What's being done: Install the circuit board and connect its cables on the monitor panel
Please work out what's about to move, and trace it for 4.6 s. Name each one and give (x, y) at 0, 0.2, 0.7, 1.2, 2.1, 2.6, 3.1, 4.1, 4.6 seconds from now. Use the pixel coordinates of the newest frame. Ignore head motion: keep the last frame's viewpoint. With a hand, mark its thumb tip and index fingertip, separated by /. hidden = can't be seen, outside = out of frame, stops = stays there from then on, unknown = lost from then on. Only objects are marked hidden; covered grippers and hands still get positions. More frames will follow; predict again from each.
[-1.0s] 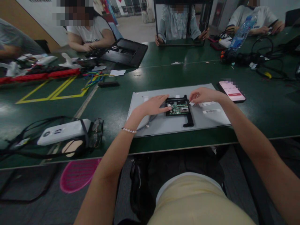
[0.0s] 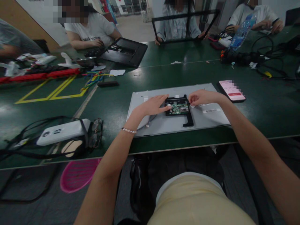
left hand: (171, 108)/(169, 95) (171, 107)/(169, 95) (171, 107)/(169, 95) (171, 107)/(169, 95) (171, 114)/(169, 95) (171, 113)/(169, 95) (171, 113)/(168, 95) (157, 101)/(159, 94) (144, 106)/(149, 102)
right hand: (192, 106)/(191, 105) (192, 106)/(191, 105) (192, 107)/(191, 105) (191, 101)/(189, 100) (189, 102)/(187, 101) (189, 104)/(187, 104) (191, 105)/(189, 105) (191, 100)/(190, 102) (190, 101)/(189, 103)

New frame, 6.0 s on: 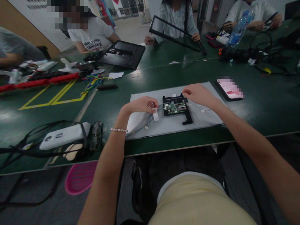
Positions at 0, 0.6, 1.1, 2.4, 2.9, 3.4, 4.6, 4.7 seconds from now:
right hand: (184, 95)/(182, 96) (176, 105)/(173, 105) (168, 124)/(158, 116) (167, 129)/(159, 123) stops

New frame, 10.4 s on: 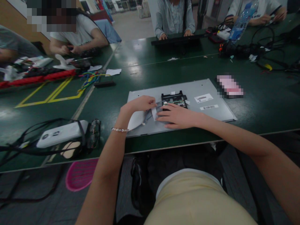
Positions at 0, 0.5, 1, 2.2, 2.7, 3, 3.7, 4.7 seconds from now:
short white tape strip: (187, 102) (187, 102) (187, 102) (188, 101) (189, 101) (193, 95) hidden hidden
long white tape strip: (154, 113) (154, 113) (149, 107) (137, 101) stops
left hand: (156, 106)/(151, 108) (154, 107)/(151, 109) (147, 102)/(144, 105) (145, 93)/(146, 88) (172, 110)/(172, 90) (171, 111)/(171, 90) (170, 111)/(172, 95) (169, 112)/(171, 101)
right hand: (165, 127)/(157, 121) (165, 127)/(157, 121) (166, 127)/(158, 121) (189, 103)/(188, 101) (190, 103)/(189, 101) (195, 97)/(193, 95) (173, 99)/(167, 94) (172, 99)/(166, 95)

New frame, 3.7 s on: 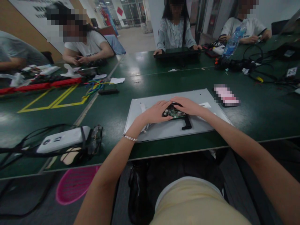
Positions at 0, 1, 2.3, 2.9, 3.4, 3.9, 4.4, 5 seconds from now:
small white tape piece: hidden hidden hidden (171, 99) (169, 100) (184, 98) stops
left hand: (172, 118)/(173, 103) (170, 119)/(172, 109) (171, 119)/(172, 109) (172, 119)/(169, 97) (172, 118)/(169, 100) (171, 118)/(169, 102) stops
right hand: (174, 107)/(169, 102) (174, 107)/(167, 103) (170, 100)/(169, 102) (172, 100)/(169, 99) (171, 101)/(168, 100) (185, 97)/(184, 97) stops

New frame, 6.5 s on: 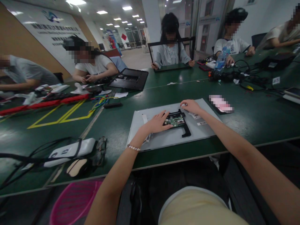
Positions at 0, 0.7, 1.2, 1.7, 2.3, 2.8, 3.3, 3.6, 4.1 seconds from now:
right hand: (182, 107)/(181, 106) (183, 109)/(180, 106) (184, 106)/(183, 107) (175, 111)/(175, 113) (175, 113)/(174, 115) (184, 110)/(180, 105) (195, 118)/(189, 117) (194, 118)/(189, 117) (192, 115)/(190, 116)

